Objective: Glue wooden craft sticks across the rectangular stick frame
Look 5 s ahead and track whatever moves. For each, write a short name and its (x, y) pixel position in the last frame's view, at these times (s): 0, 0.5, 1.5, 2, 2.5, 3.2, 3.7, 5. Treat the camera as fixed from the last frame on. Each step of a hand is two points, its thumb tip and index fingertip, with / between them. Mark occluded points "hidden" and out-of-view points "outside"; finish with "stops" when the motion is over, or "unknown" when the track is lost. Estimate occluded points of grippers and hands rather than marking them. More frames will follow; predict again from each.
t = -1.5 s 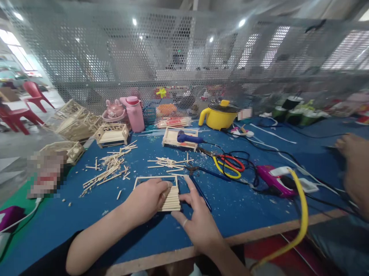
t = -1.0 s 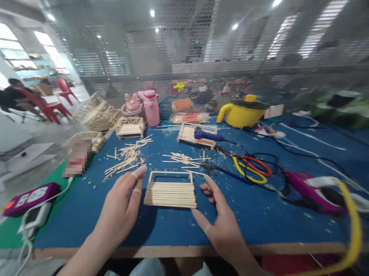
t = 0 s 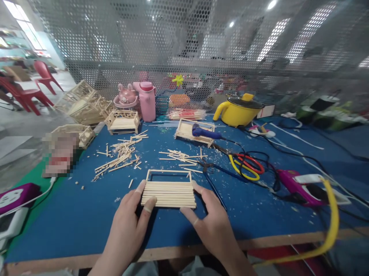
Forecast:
left hand: (152, 198)/(146, 182) (152, 196)/(147, 181) (163, 228)/(160, 196) (189, 266)/(202, 239) (181, 238)/(180, 199) (182, 196)/(179, 179) (147, 197)/(133, 173) (145, 198)/(133, 179)
right hand: (186, 205)/(191, 185) (185, 209)/(203, 174) outside/(172, 216) unknown

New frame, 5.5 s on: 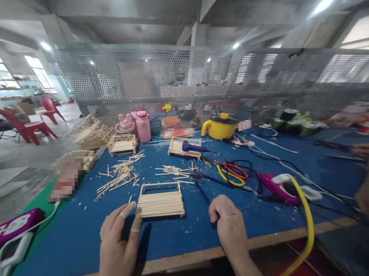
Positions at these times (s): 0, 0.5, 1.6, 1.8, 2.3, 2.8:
left hand: (137, 218)/(135, 203) (158, 236)/(160, 227) (146, 172)/(148, 166) (119, 197)/(120, 183) (146, 222)/(137, 198) (139, 222)/(139, 203)
right hand: (217, 193)/(215, 218) (185, 177)/(175, 172) outside (190, 223)/(191, 220) (173, 224)/(180, 190) (177, 216)/(178, 190)

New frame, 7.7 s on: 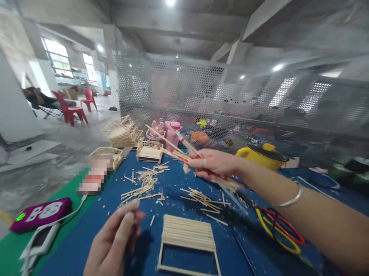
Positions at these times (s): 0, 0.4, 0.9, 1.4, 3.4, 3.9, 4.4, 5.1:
bunch of sticks in red and clear wrappers: (199, 165) (220, 204) (199, 188) (201, 201) hidden (131, 188) (136, 197) (140, 190)
left hand: (142, 207)/(142, 194) (207, 171)/(204, 175) (191, 170)/(185, 166) (202, 163)/(194, 171) unknown
right hand: (184, 163)/(187, 172) (195, 185)/(203, 198) (196, 174)/(197, 180) (195, 180)/(191, 173) (207, 154)/(207, 154) (199, 171)/(198, 174) outside outside

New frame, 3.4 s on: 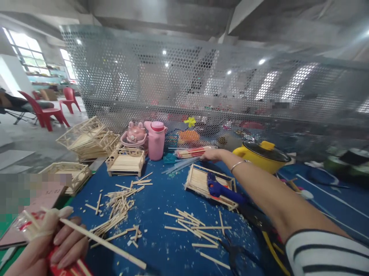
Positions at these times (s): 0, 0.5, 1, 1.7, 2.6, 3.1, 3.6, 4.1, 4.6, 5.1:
bunch of sticks in red and clear wrappers: hidden (51, 258) (80, 253) (98, 228) (129, 204) (135, 202) stops
long wooden stick: hidden (78, 242) hidden hidden hidden hidden (144, 190) (136, 200) outside (224, 257)
right hand: (197, 158)/(197, 157) (181, 201)/(181, 202) outside outside unknown

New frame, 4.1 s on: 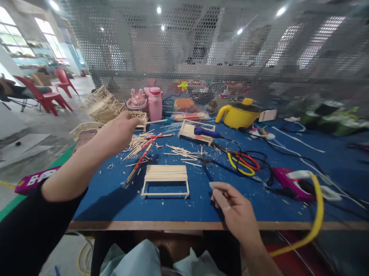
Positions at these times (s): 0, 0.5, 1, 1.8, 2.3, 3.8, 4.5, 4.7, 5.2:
rectangular wooden stick frame with slats: (166, 179) (166, 179) (181, 167) (198, 194) (174, 189) (175, 190) (173, 188) (177, 187) (177, 190)
long wooden stick: (147, 123) (203, 174) (194, 142) (187, 145) (196, 156) (186, 184) (184, 183) (189, 184) (193, 185)
left hand: (131, 129)/(142, 127) (162, 167)/(162, 154) (151, 172)/(157, 163) (149, 169)/(151, 159) (159, 192)/(155, 174) (160, 191)/(156, 175) (158, 189)/(151, 165) (181, 204)/(186, 179) (186, 204)/(188, 184)
right hand: (213, 190)/(208, 186) (195, 196)/(191, 211) (189, 154)/(186, 158) (191, 164)/(195, 176) (212, 168)/(212, 179) (202, 186)/(196, 186) (202, 185)/(196, 188) (201, 186)/(195, 188) (195, 213)/(205, 217)

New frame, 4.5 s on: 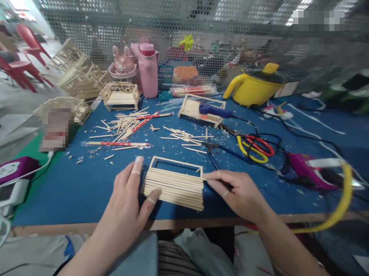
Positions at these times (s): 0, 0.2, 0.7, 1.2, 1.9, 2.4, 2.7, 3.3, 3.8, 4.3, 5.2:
rectangular wooden stick frame with slats: (174, 184) (180, 184) (179, 185) (171, 177) (165, 175) (171, 176) (172, 177) (171, 176) (179, 186) stops
long wooden stick: (187, 176) (194, 177) (199, 179) (187, 168) (183, 166) (185, 168) (185, 168) (185, 168) (190, 169) (189, 172) (194, 144)
blue-handled cutting pliers: (215, 154) (215, 154) (215, 154) (215, 154) (215, 154) (215, 154) (215, 154) (215, 154) (215, 154) (215, 154) (228, 167)
left hand: (155, 187)/(144, 156) (184, 203)/(191, 174) (191, 202)/(192, 177) (185, 191)/(186, 168) (151, 190)/(134, 160) (177, 188)/(174, 161) (184, 188)/(180, 166) (186, 189)/(180, 166) (192, 187)/(188, 157) (196, 173)/(188, 189) (198, 147)/(185, 166)
right hand: (210, 179)/(202, 181) (210, 179)/(201, 182) (201, 213)/(214, 219) (200, 196)/(202, 191) (190, 183)/(175, 165) (188, 186)/(177, 168) (214, 182)/(206, 162) (199, 169)/(193, 169) (210, 170)/(202, 170) (232, 166)/(244, 140) (233, 185)/(225, 195)

